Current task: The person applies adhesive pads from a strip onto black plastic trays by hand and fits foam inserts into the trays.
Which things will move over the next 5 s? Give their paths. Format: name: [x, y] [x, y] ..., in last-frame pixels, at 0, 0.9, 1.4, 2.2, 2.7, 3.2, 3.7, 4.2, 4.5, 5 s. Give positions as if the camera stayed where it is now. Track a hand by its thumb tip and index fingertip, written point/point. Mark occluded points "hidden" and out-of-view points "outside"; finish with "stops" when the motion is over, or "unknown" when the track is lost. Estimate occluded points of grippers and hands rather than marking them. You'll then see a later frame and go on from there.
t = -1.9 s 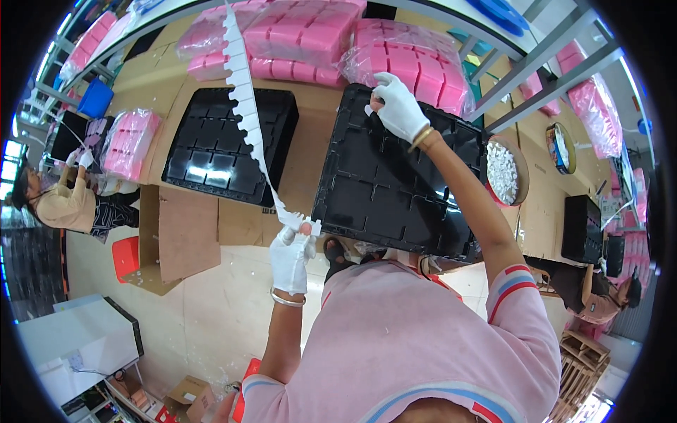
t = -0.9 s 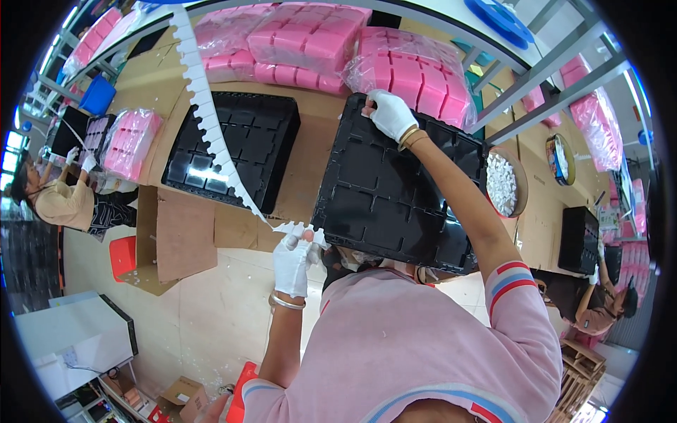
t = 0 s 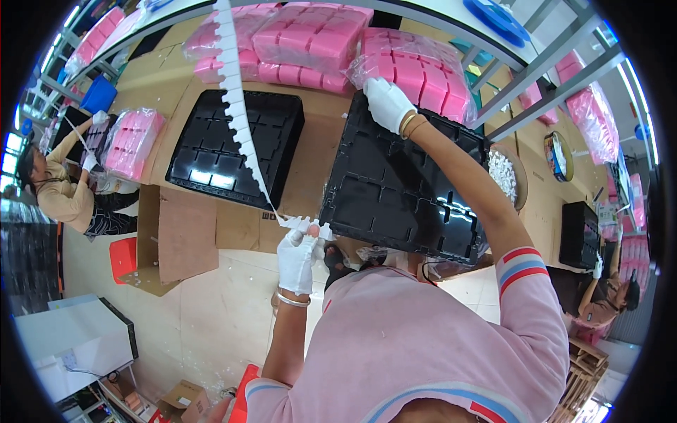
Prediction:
white notched adhesive pad strip: [239, 122] [248, 147] [267, 173] [309, 164] [276, 170] [286, 150] [271, 142] [286, 168] [291, 170] [322, 163]
small white-backed adhesive pad: hidden [343, 235] [350, 223] [351, 218] [354, 215] hidden hidden hidden hidden hidden
left hand: [314, 225]/[315, 225] [333, 226]/[333, 225] [315, 241]/[317, 239] [318, 238]/[320, 237] [321, 231]/[322, 229] [345, 233]/[346, 232] [355, 231]/[354, 229] [360, 257]/[358, 259] [384, 261]/[381, 260] [412, 244]/[411, 241]
right hand: [372, 98]/[369, 94] [349, 230]/[347, 224] [358, 216]/[360, 215] [354, 215]/[359, 211] [359, 209]/[362, 210] [363, 236]/[366, 231] [380, 243]/[379, 236] [465, 244]/[465, 243] [461, 236]/[461, 237] [457, 242]/[460, 240]

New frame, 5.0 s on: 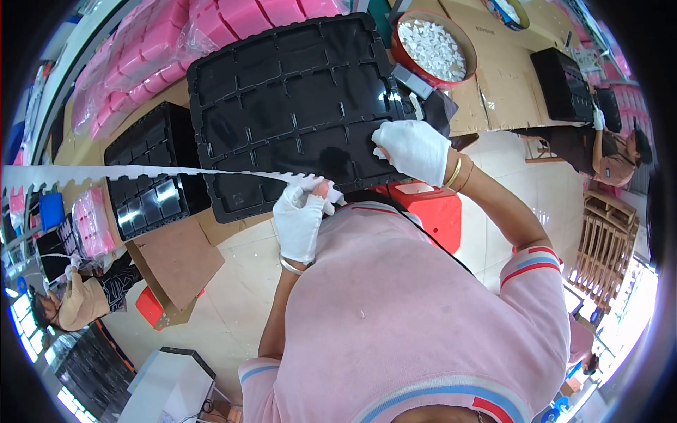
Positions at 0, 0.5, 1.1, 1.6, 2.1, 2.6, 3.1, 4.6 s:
white notched adhesive pad strip: [180, 170] [185, 175] [179, 158] [149, 172] [137, 193] [104, 253] [99, 229] [71, 140]
left hand: [323, 185]/[323, 180] [320, 178]/[321, 179] [320, 178]/[316, 175] [312, 160]/[313, 160] [286, 175]/[294, 177] [231, 235]/[234, 234] [202, 217]/[202, 217] [190, 88]/[190, 82]
right hand: [383, 154]/[388, 149] [385, 154]/[388, 149] [446, 46]/[438, 42] [339, 139]/[335, 130] [318, 165]/[318, 162] [361, 21]/[359, 20] [356, 29]/[357, 28] [422, 25]/[418, 20]

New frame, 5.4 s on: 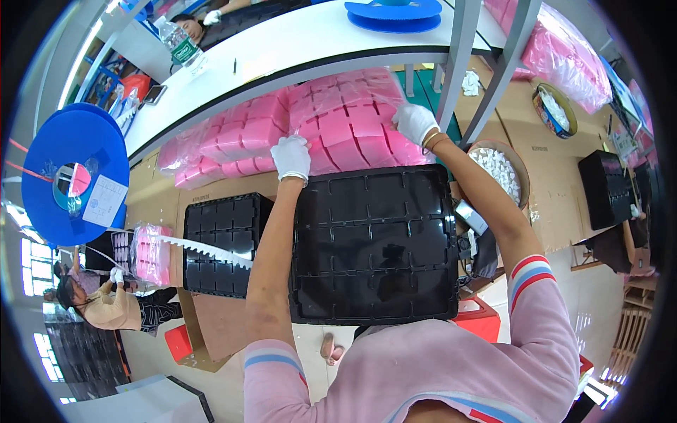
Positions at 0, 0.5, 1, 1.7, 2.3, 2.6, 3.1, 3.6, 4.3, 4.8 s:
pink slotted foam insert: [354, 135] [357, 133] [355, 133] [350, 142] [365, 231] [369, 243] stops
left hand: [306, 145]/[304, 144] [307, 129]/[301, 132] [318, 140]/[306, 133] [288, 137]/[289, 129] [301, 278]/[309, 274] [302, 291]/[312, 285] [302, 294]/[313, 287] [327, 269]/[326, 242] [326, 206]/[309, 186] [320, 324]/[312, 293]
right hand: [394, 124]/[398, 125] [390, 108]/[392, 105] [392, 93]/[392, 93] [396, 104]/[397, 100] [434, 279]/[432, 278] [430, 294]/[433, 294] [423, 303]/[429, 299] [405, 262]/[416, 228] [400, 198]/[422, 182] [423, 324]/[427, 304]

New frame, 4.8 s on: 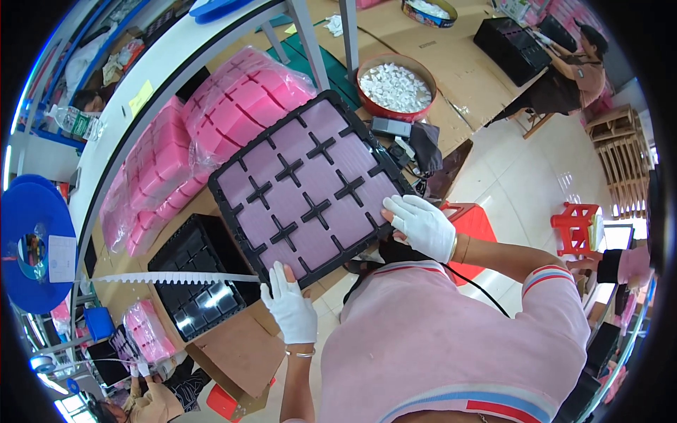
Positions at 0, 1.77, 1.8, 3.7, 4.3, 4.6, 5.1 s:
white notched adhesive pad strip: [175, 277] [175, 277] [175, 277] [190, 289] [196, 251] [188, 258] [185, 282]
small white-backed adhesive pad: hidden hidden hidden [247, 209] [236, 171] [236, 173] hidden
left hand: [308, 292]/[282, 265] [208, 311]/[212, 323] [210, 309]/[212, 323] [268, 294]/[273, 303] [300, 302]/[297, 296] [290, 291]/[293, 291] [287, 288]/[293, 291]
right hand: [399, 233]/[389, 211] [260, 239]/[251, 242] [260, 240]/[252, 242] [252, 202]/[249, 197] [232, 163]/[235, 162] [232, 169]/[233, 164] [241, 183]/[241, 184]

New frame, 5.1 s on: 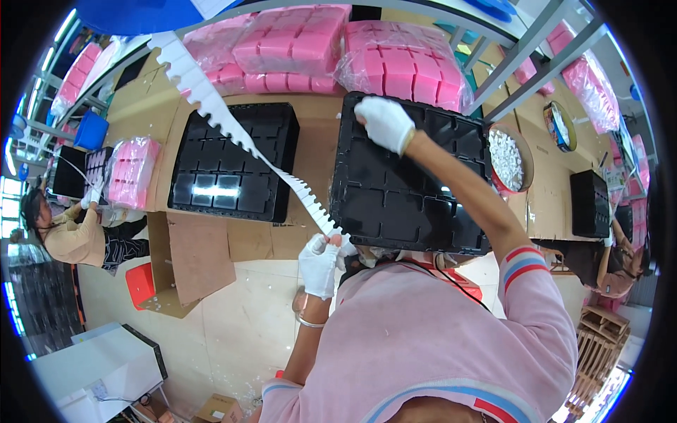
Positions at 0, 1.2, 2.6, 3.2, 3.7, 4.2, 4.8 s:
white notched adhesive pad strip: [254, 151] [270, 126] [230, 200] [271, 197] [111, 315] [174, 281] [130, 232]
small white-backed adhesive pad: hidden hidden [362, 251] [358, 213] [362, 214] [355, 216] [357, 219]
left hand: [337, 234]/[337, 242] [339, 228]/[339, 233] [345, 240]/[351, 244] [324, 253]/[331, 257] [245, 288]/[250, 278] [208, 290]/[217, 283] [181, 338]/[190, 345]
right hand: [366, 120]/[364, 120] [369, 104]/[373, 101] [369, 247]/[368, 243] [364, 207]/[367, 207] [365, 210]/[371, 208] [359, 209]/[363, 207] [363, 218]/[366, 215]

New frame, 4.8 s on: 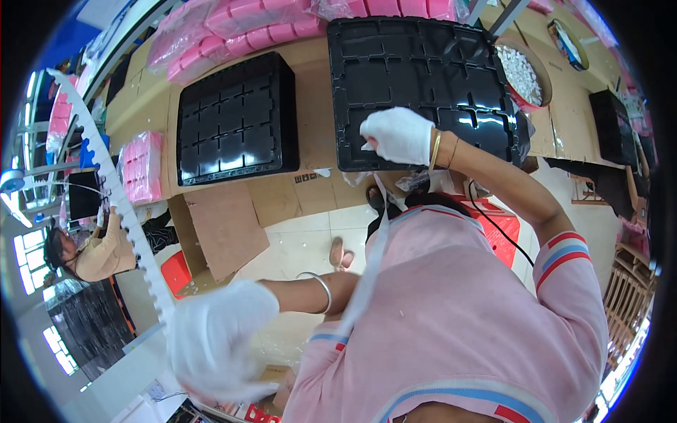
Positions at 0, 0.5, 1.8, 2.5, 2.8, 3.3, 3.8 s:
white notched adhesive pad strip: [125, 211] [266, 101] [279, 92] [299, 99] [302, 92] [312, 79] [308, 75]
left hand: [188, 307]/[196, 312] [359, 150]/[358, 146] [398, 158]/[400, 166] [420, 142]/[418, 143] [418, 141]/[414, 143] [433, 131]/[427, 132] [445, 127]/[439, 125]
right hand: [375, 143]/[377, 140] [411, 162]/[412, 154] [501, 144]/[504, 144] [491, 143]/[494, 142] [493, 147]/[495, 146] [535, 80]/[533, 77] [467, 124]/[461, 107]

